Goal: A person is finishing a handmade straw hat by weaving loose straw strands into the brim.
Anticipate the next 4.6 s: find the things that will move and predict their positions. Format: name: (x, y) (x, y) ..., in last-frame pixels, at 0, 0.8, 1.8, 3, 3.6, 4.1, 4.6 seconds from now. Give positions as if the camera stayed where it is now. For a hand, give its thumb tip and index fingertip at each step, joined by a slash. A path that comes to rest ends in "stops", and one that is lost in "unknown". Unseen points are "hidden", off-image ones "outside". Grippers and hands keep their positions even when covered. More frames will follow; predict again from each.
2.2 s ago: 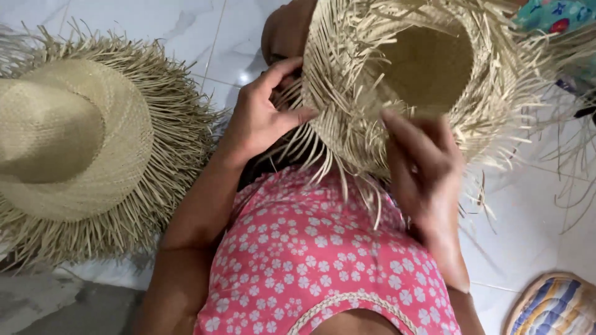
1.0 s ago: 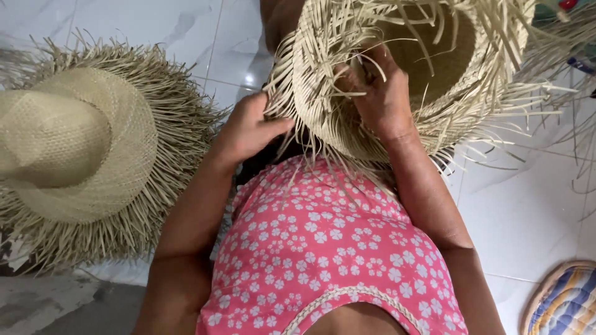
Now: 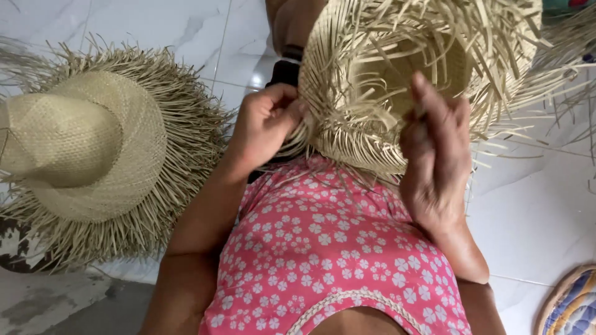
unfinished straw hat with loose strands: (414, 70) (426, 66) (427, 59) (441, 69) (435, 68) (420, 65) (419, 66)
left hand: (304, 107)/(307, 105) (302, 107)/(306, 88) (302, 105)/(309, 99) (305, 118)/(316, 103) (264, 177)/(286, 162) (309, 98)/(313, 93) (153, 217)/(139, 224)
right hand: (420, 124)/(412, 81) (328, 130)/(320, 106) (327, 132)/(319, 114) (334, 129)/(332, 119) (331, 128)/(333, 121) (326, 113)/(325, 105) (323, 105)/(322, 98)

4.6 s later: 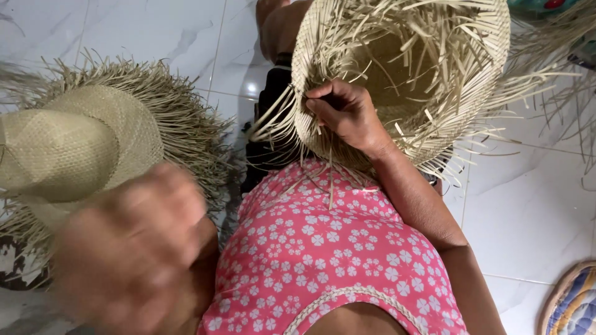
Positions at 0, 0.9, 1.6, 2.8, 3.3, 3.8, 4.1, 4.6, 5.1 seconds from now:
left hand: (144, 221)/(131, 229) (291, 115)/(289, 113) (285, 92)/(287, 86) (301, 87)/(300, 103) (292, 88)/(289, 93) (289, 89)/(292, 101) (287, 96)/(293, 94) (292, 97)/(292, 85) (298, 100)/(296, 92)
right hand: (311, 109)/(309, 101) (310, 107)/(309, 98) (308, 108)/(309, 98) (312, 112)/(304, 96) (357, 158)/(336, 135) (363, 158)/(344, 139) (344, 144)/(335, 130) (317, 123)/(306, 107) (315, 121)/(306, 109)

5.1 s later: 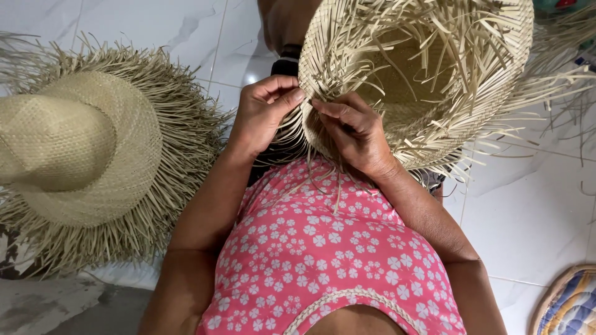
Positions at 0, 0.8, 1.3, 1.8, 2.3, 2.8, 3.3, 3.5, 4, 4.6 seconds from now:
left hand: (305, 94)/(303, 86) (298, 105)/(307, 90) (289, 148)/(297, 124) (295, 103)/(304, 97) (295, 111)/(303, 113) (274, 96)/(285, 90) (289, 114)/(290, 113) (290, 104)/(291, 102) (290, 99)/(292, 95) (293, 95)/(293, 96)

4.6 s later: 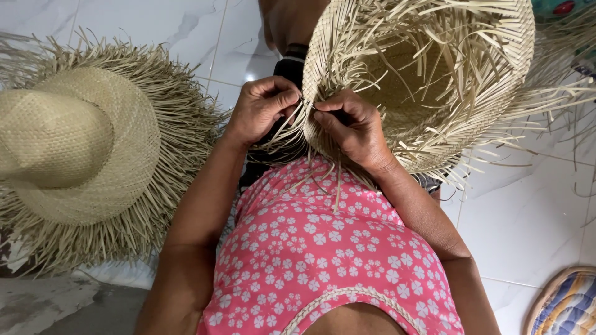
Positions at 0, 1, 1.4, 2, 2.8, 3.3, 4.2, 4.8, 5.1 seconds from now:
left hand: (296, 94)/(296, 95) (299, 102)/(295, 79) (307, 108)/(302, 116) (303, 95)/(298, 92) (300, 89)/(302, 94) (302, 88)/(305, 89) (303, 105)/(305, 95) (305, 116)/(312, 102) (300, 121)/(308, 94)
right hand: (316, 115)/(316, 106) (318, 119)/(313, 104) (329, 123)/(312, 100) (348, 146)/(332, 125) (349, 144)/(338, 131) (325, 121)/(315, 106) (328, 122)/(318, 109) (330, 124)/(324, 118) (322, 121)/(321, 114)

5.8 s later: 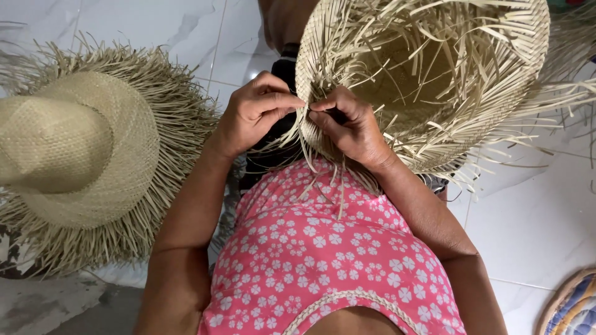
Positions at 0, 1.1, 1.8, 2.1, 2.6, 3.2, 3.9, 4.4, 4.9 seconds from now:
unfinished straw hat with loose strands: (419, 67) (418, 67) (416, 67) (418, 68) (418, 66) (418, 67) (416, 70) (413, 73) (398, 65)
left hand: (291, 103)/(302, 100) (282, 104)/(291, 99) (286, 106)/(292, 104) (277, 140)/(279, 140) (285, 105)/(287, 102) (292, 106)/(291, 98) (306, 104)/(292, 83) (292, 99)/(291, 78) (282, 96)/(270, 96)
right hand: (312, 115)/(311, 107) (310, 115)/(310, 108) (309, 117)/(309, 109) (311, 117)/(310, 110) (311, 117)/(310, 109) (311, 119)/(311, 111) (311, 119)/(311, 111) (322, 119)/(310, 104) (324, 128)/(306, 108)

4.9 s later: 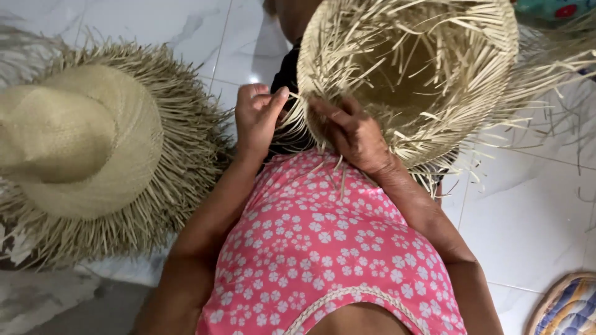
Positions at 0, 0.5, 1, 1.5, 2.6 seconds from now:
left hand: (288, 91)/(276, 91) (314, 98)/(307, 100) (307, 90)/(301, 84) (291, 89)/(297, 96) (309, 93)/(305, 104)
right hand: (329, 125)/(313, 104) (341, 128)/(323, 111) (359, 140)/(343, 125) (369, 152)/(357, 133) (371, 152)/(358, 139)

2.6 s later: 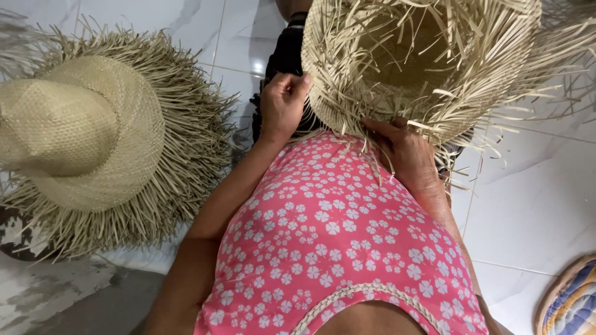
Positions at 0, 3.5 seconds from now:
left hand: (311, 77)/(307, 90) (416, 318)/(398, 322)
right hand: (377, 138)/(363, 124) (387, 140)/(376, 112)

